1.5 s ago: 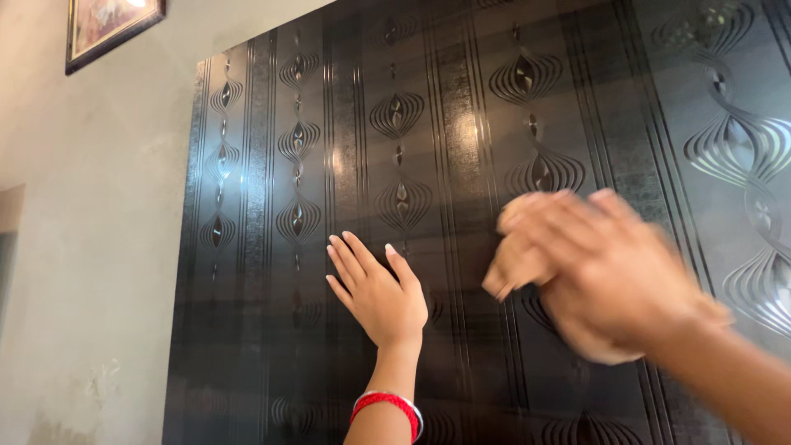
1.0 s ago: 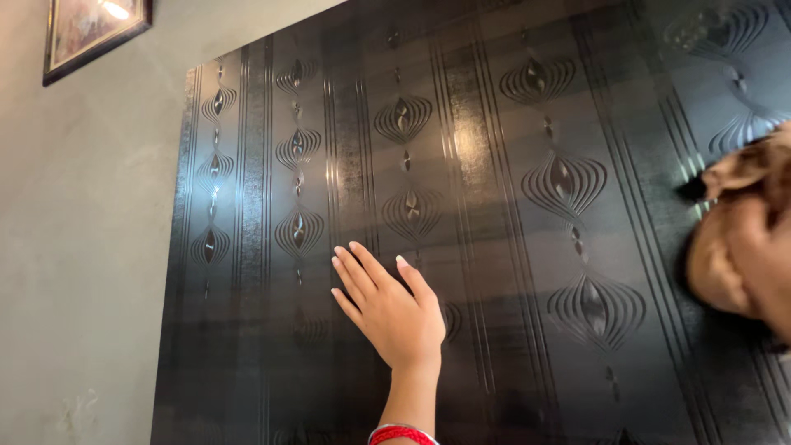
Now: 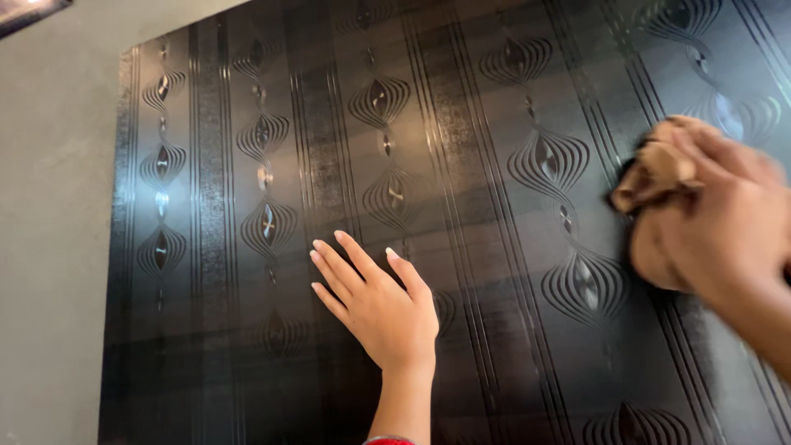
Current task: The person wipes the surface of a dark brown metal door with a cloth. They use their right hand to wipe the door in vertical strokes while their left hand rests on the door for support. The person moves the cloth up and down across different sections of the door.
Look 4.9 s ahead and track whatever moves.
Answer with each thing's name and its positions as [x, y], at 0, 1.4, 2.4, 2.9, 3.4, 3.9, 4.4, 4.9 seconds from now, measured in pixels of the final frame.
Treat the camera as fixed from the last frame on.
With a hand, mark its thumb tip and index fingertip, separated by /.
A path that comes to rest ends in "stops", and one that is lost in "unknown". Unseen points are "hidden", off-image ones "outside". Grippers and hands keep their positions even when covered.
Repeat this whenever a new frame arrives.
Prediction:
tan cleaning cloth: [674, 198] [654, 348] [635, 245] [681, 222] outside [633, 281] outside [677, 234]
left hand: [393, 252]/[337, 234] [402, 250]/[342, 229] [460, 282]/[338, 233] [486, 315]/[349, 247] [488, 333]/[355, 244] [514, 356]/[380, 253] [525, 368]/[388, 256] [527, 367]/[391, 256]
right hand: [670, 196]/[664, 152] [625, 359]/[587, 294] [587, 268]/[583, 188] [702, 243]/[650, 191] outside [635, 292]/[599, 263] outside [682, 246]/[661, 223]

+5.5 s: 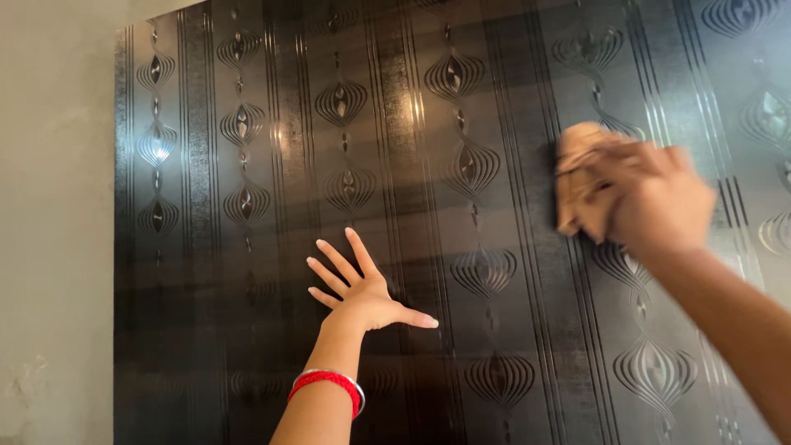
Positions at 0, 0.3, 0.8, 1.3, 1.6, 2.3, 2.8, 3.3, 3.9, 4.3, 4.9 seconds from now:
tan cleaning cloth: [599, 179] [652, 149] [475, 254] [545, 178] [424, 218] [564, 257] [511, 277] [602, 310] [562, 297] [750, 248] outside
left hand: [436, 322]/[342, 232] [435, 323]/[343, 233] [438, 323]/[344, 234] [423, 358]/[354, 248] [405, 300]/[350, 244] [454, 290]/[404, 224] [443, 271]/[402, 227] [448, 358]/[408, 235] [449, 372]/[414, 244] [450, 366]/[424, 266] [450, 367]/[423, 271]
right hand: [614, 192]/[597, 169] [656, 171]/[656, 145] [466, 282]/[452, 248] [536, 203]/[517, 177] [430, 232]/[407, 210] [583, 279]/[559, 263] [513, 297]/[498, 278] [616, 328]/[593, 314] [566, 317]/[545, 287] [753, 284]/[737, 252] outside

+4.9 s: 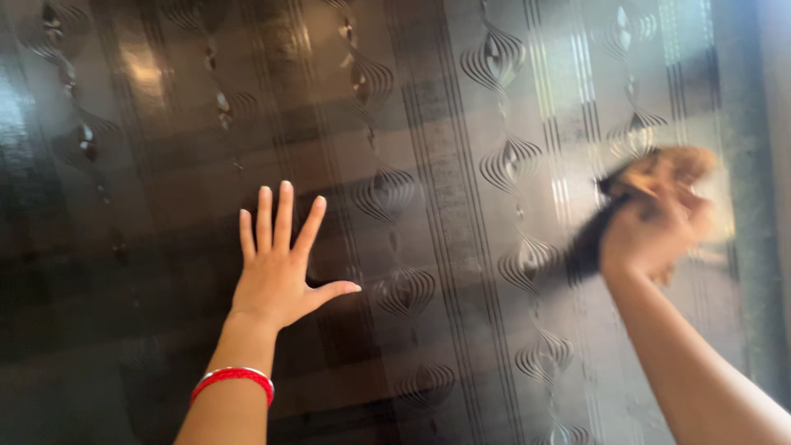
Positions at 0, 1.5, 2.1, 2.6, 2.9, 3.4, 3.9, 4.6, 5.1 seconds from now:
tan cleaning cloth: [661, 195] [479, 293] [659, 266] [632, 209] [741, 261] [677, 240] [767, 303] [454, 354] [450, 195]
left hand: [355, 290]/[318, 199] [368, 271]/[323, 218] [366, 277]/[325, 229] [368, 279]/[330, 231] [366, 280]/[328, 232] [368, 280]/[330, 232] [368, 283]/[329, 234] [366, 288]/[325, 237] [359, 294]/[329, 241]
right hand: [646, 206]/[655, 179] [488, 312]/[469, 294] [634, 285]/[640, 267] [624, 241]/[622, 224] [721, 293]/[729, 272] [661, 260]/[670, 236] [740, 313]/[778, 299] [460, 376]/[443, 359] [435, 228]/[428, 183]

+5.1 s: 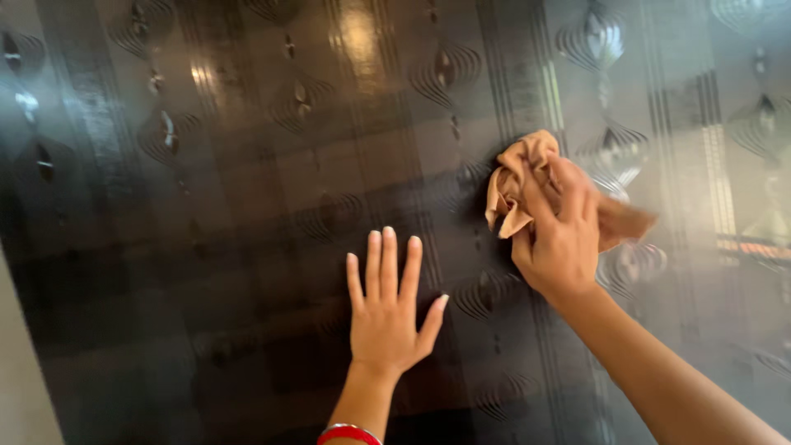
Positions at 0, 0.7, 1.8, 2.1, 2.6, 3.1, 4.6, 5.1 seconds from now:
tan cleaning cloth: [544, 192] [419, 290] [313, 209] [367, 195] [373, 54] [265, 227] [322, 180] [477, 27]
left hand: [441, 296]/[412, 239] [312, 178]/[287, 131] [225, 125]/[230, 97] [228, 137]/[228, 102] [223, 146]/[167, 87] [213, 128]/[173, 72] [233, 163]/[202, 113] [256, 139]/[208, 94]
right hand: [523, 228]/[520, 179] [409, 301]/[388, 278] [322, 225]/[268, 189] [380, 206]/[331, 181] [363, 82]/[335, 27] [254, 247]/[210, 217] [329, 205]/[283, 155] [467, 57]/outside

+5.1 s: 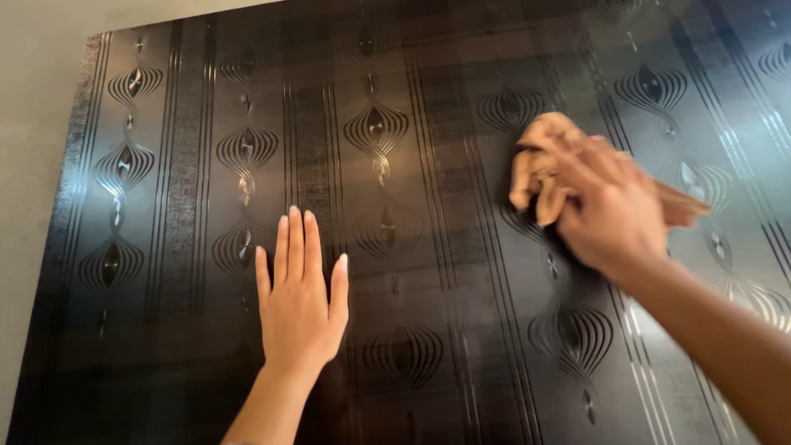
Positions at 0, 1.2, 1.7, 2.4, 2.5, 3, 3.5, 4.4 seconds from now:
tan cleaning cloth: [575, 173] [623, 116] outside [538, 180] [540, 175] [691, 97] outside [529, 208]
left hand: [342, 261]/[304, 215] [463, 167]/[416, 132] [461, 168]/[418, 132] [470, 188]/[444, 142] [469, 191]/[447, 144] [471, 198]/[454, 151] [467, 201]/[454, 155] [404, 257]/[394, 204]
right hand: [562, 198]/[547, 148] [611, 135]/[601, 88] outside [533, 201]/[519, 152] [538, 193]/[520, 145] [674, 117]/[669, 86] outside [506, 233]/[501, 180]

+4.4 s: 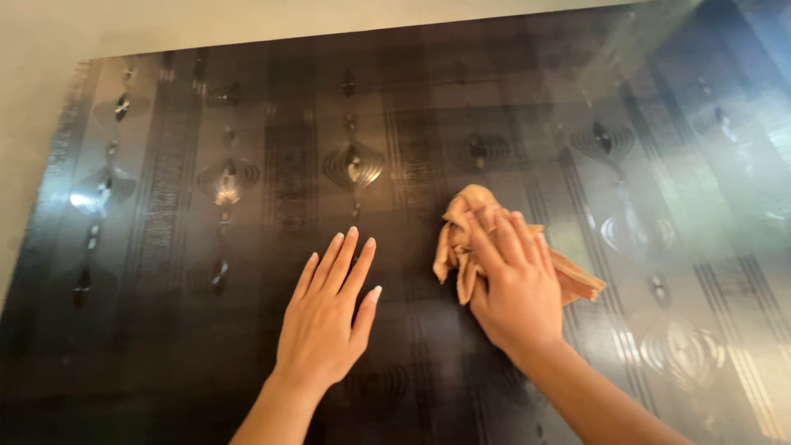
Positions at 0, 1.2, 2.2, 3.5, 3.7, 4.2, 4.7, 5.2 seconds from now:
tan cleaning cloth: [494, 247] [270, 240] [255, 285] [374, 367] [393, 376] [317, 214] [114, 279] [84, 234]
left hand: [377, 290]/[369, 239] [200, 255]/[166, 223] [172, 260]/[156, 224] [268, 326]/[251, 280] [256, 336]/[247, 286] [165, 343]/[160, 290] [18, 324]/outside outside
right hand: [474, 269]/[469, 220] [270, 266]/[235, 224] [258, 313]/[221, 270] [382, 396]/[334, 351] [409, 392]/[351, 354] [305, 233]/[285, 185] [119, 303]/[72, 258] [75, 255]/[45, 214]

